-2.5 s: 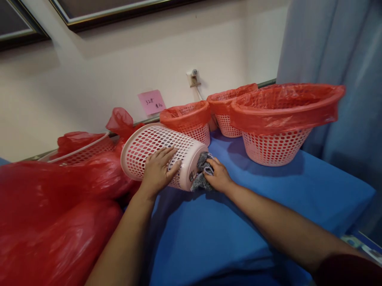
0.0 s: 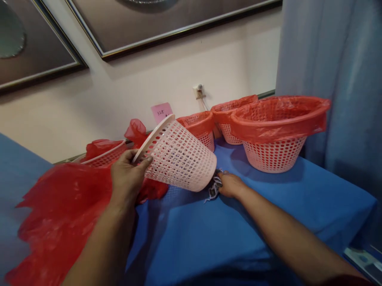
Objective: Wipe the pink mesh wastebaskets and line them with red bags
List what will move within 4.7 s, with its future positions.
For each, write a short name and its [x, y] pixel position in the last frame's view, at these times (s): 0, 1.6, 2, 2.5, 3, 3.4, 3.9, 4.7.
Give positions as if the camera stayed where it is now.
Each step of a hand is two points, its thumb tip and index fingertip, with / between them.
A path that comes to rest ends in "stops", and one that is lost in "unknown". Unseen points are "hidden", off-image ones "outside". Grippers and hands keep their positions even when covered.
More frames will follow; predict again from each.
pink mesh wastebasket without liner: [177, 156] [184, 165] [184, 165] [185, 166] [181, 168] [184, 165] [186, 164] [184, 166]
grey cleaning cloth: [215, 185] [201, 188] [206, 183] [209, 178] [209, 182] [201, 197] [201, 196] [212, 174]
left hand: [152, 156]/[147, 156] [177, 187]/[179, 195] [173, 190]/[175, 194] [182, 196]/[183, 200] [178, 196]/[175, 197] [193, 201]/[195, 199] [192, 199]/[193, 198] [179, 196]/[178, 200]
right hand: [219, 188]/[216, 179] [208, 198]/[198, 188] [216, 186]/[207, 181] [219, 183]/[210, 179] [218, 187]/[208, 180] [209, 202]/[197, 192] [208, 202]/[197, 192] [219, 179]/[213, 174]

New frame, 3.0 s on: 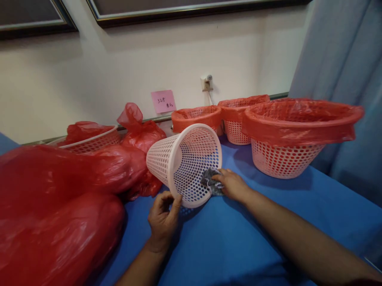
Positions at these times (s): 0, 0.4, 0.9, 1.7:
grey cleaning cloth: [211, 181] [203, 198] [203, 196] [216, 173]
left hand: [180, 196]/[177, 197] [196, 203]/[198, 201] [195, 201]/[196, 198] [181, 196]/[179, 201]
right hand: [221, 188]/[210, 180] [212, 204]/[200, 192] [211, 204]/[199, 192] [223, 179]/[216, 173]

